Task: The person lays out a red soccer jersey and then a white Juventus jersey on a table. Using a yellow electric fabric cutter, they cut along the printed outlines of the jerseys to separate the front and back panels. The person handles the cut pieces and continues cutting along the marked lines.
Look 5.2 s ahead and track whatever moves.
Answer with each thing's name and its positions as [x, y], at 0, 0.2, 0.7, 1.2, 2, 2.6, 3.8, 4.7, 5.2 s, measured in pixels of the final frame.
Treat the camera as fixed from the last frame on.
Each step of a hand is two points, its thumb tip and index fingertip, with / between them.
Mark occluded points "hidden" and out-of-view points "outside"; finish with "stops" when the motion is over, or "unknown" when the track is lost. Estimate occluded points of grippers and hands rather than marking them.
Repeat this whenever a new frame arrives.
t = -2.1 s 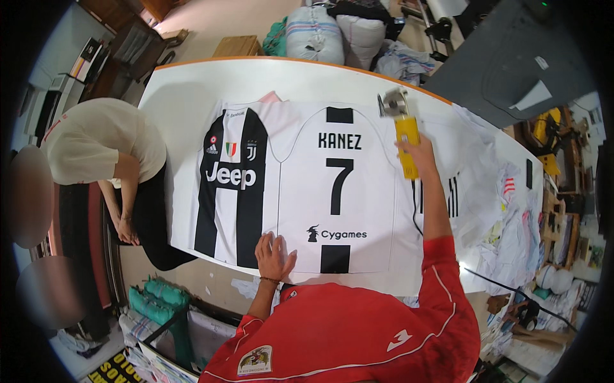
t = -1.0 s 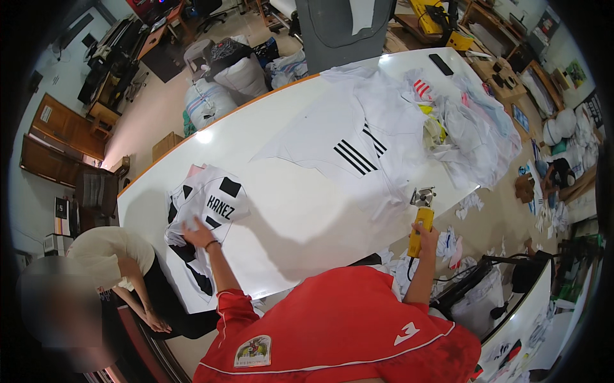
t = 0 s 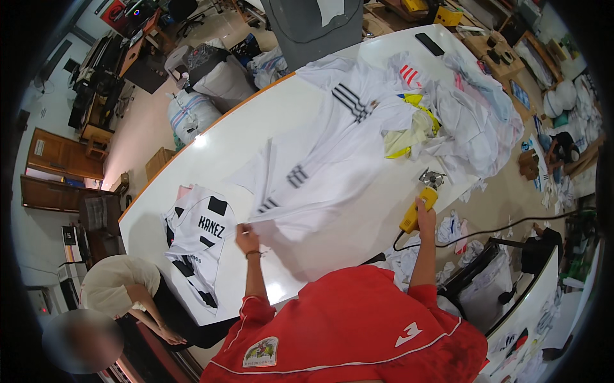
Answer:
yellow electric fabric cutter: [423, 201] [421, 198] [419, 196] [408, 210] stops
white fabric sheet with black stripes: [321, 163] [298, 170] [303, 174] [302, 195] [343, 141] [302, 180] [243, 205] [239, 135] [272, 179]
left hand: [249, 227]/[248, 227] [221, 230]/[218, 231] [307, 214]/[303, 206] [332, 248]/[332, 249] [225, 178]/[219, 168] [265, 176]/[267, 162] [143, 223]/[134, 215] [98, 186]/[88, 174] [202, 272]/[195, 258]
right hand: [417, 198]/[418, 204] [415, 195]/[420, 204] [412, 194]/[414, 200] [339, 233]/[337, 193] [342, 117]/[329, 101] [332, 160]/[327, 144] [344, 159]/[343, 136] [381, 20]/[366, 6] [437, 136]/[421, 117]

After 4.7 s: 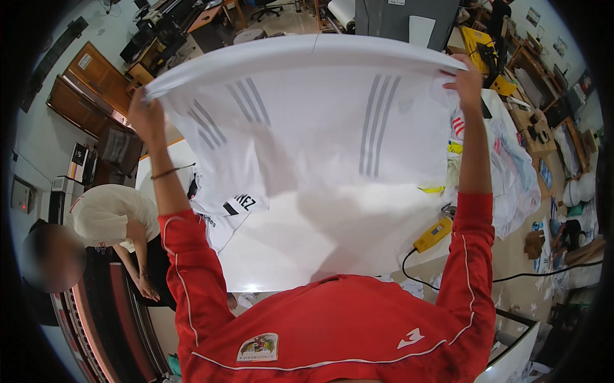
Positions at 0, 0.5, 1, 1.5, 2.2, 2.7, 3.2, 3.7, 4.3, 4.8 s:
yellow electric fabric cutter: [435, 232] [435, 232] [435, 232] [437, 231] [407, 252] [406, 260] [393, 270] [373, 292] [370, 282] [368, 279]
white fabric sheet with black stripes: [312, 120] [324, 171] [334, 194] [337, 198] [333, 200] [331, 205] stops
left hand: [152, 104]/[147, 88] [216, 234]/[216, 217] [276, 266]/[279, 252] [295, 218]/[283, 200] [308, 275]/[289, 248] [300, 290]/[288, 265] [287, 269]/[275, 246] [283, 279]/[272, 257] stops
right hand: [458, 73]/[450, 58] [469, 181]/[461, 162] [441, 220]/[460, 214] [432, 226]/[442, 229] [403, 262]/[414, 253] [405, 269]/[424, 256] [396, 281]/[412, 272] [386, 307]/[403, 289] [387, 294]/[403, 277] [387, 289]/[403, 273]

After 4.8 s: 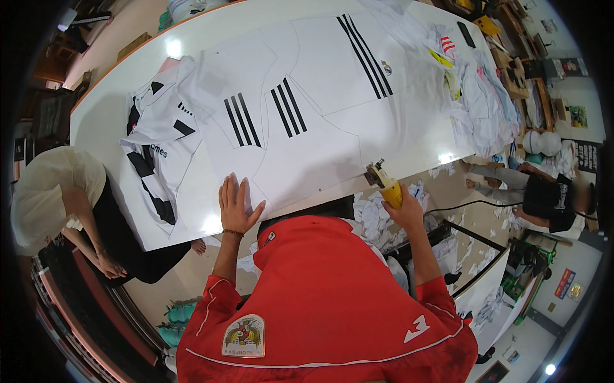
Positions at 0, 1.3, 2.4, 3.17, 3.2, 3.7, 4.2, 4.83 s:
yellow electric fabric cutter: [389, 191] [381, 165] [390, 138] [375, 139] [375, 138] [353, 126] [335, 109] [317, 87]
right hand: [384, 203]/[398, 184] [376, 179]/[391, 162] [395, 155]/[396, 129] [382, 155]/[383, 130] [380, 155]/[382, 130] [359, 144]/[364, 121] [339, 129]/[348, 106] [319, 106]/[332, 85]

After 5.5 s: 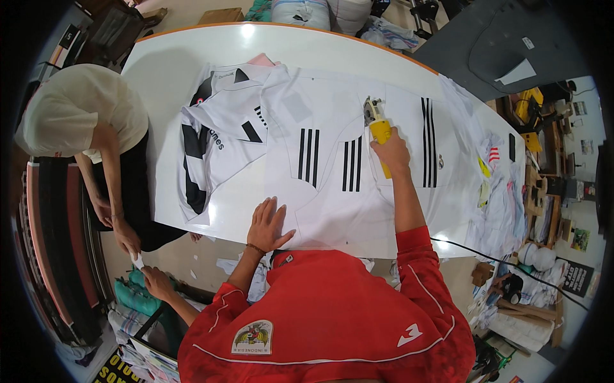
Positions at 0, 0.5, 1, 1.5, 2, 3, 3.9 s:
yellow electric fabric cutter: [380, 129] [378, 115] [375, 103] [382, 87] [416, 118] [429, 259] [428, 245]
white fabric sheet with black stripes: [345, 160] [345, 160] [345, 160] [345, 160] [345, 160] [361, 149] [336, 135]
white fabric panel with crest: hidden hidden hidden [435, 152] [435, 152] [435, 152] [391, 144]
left hand: [292, 232]/[283, 206] [293, 232]/[284, 208] [293, 232]/[285, 209] [293, 232]/[285, 209] [292, 231]/[283, 208] [411, 177]/[410, 175] [396, 155]/[398, 143]
right hand: [374, 145]/[391, 133] [372, 129]/[389, 116] [370, 118]/[387, 106] [373, 96]/[390, 92] [406, 121]/[413, 120] [427, 255]/[428, 256] [428, 241]/[425, 242]

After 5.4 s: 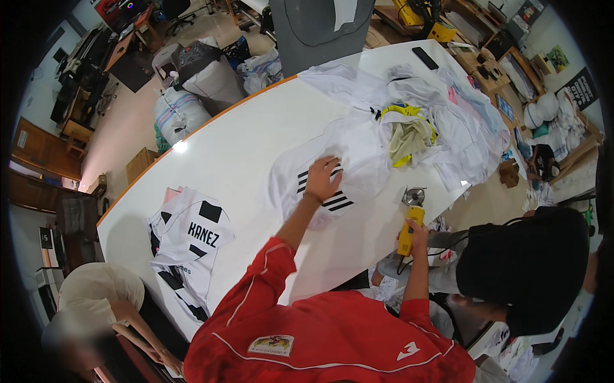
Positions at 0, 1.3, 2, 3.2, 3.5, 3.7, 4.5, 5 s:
yellow electric fabric cutter: [413, 221] [406, 215] [387, 227] [409, 258] [395, 252] [388, 253] [388, 253] [401, 240]
white fabric sheet with black stripes: [324, 177] [289, 171] [296, 199] [294, 199] [281, 200] [284, 202] [289, 208] [298, 204]
left hand: [343, 178]/[339, 161] [253, 197]/[245, 203] [240, 223]/[250, 224] [256, 192]/[234, 173] [315, 191]/[309, 173] [350, 191]/[349, 174] [261, 247]/[249, 241] [250, 247]/[248, 252]
right hand: [409, 220]/[409, 222] [402, 216]/[402, 216] [383, 232]/[386, 231] [401, 260]/[405, 257] [389, 257]/[394, 252] [383, 258]/[390, 253] [381, 259]/[389, 254] [393, 244]/[399, 240]

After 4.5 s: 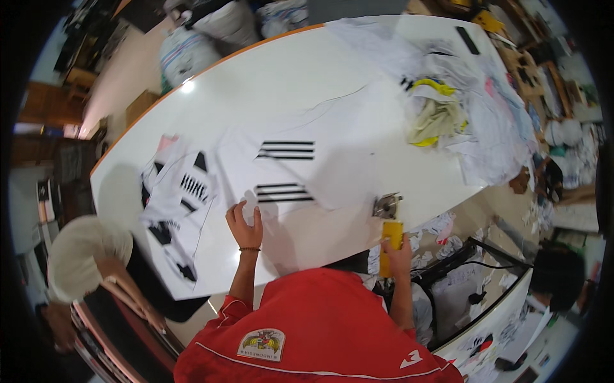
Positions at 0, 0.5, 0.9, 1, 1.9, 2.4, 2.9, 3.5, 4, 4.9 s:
yellow electric fabric cutter: [390, 236] [407, 224] [407, 223] [407, 223] [387, 258] [389, 246] [392, 233] [394, 200] [395, 170] [389, 108]
white fabric sheet with black stripes: [293, 168] [302, 167] [302, 170] [302, 172] [296, 188] stops
left hand: [257, 208]/[245, 200] [245, 206]/[242, 210] [237, 214]/[230, 207] [235, 219]/[228, 211] [266, 223]/[241, 199] [278, 223]/[256, 201] stops
right hand: [383, 241]/[392, 236] [398, 226]/[405, 223] [400, 227]/[406, 224] [400, 228]/[405, 225] [378, 266]/[397, 257] [380, 255]/[398, 246] [383, 243]/[401, 233] [385, 212]/[404, 202] [386, 182]/[405, 172] [379, 113]/[396, 108]

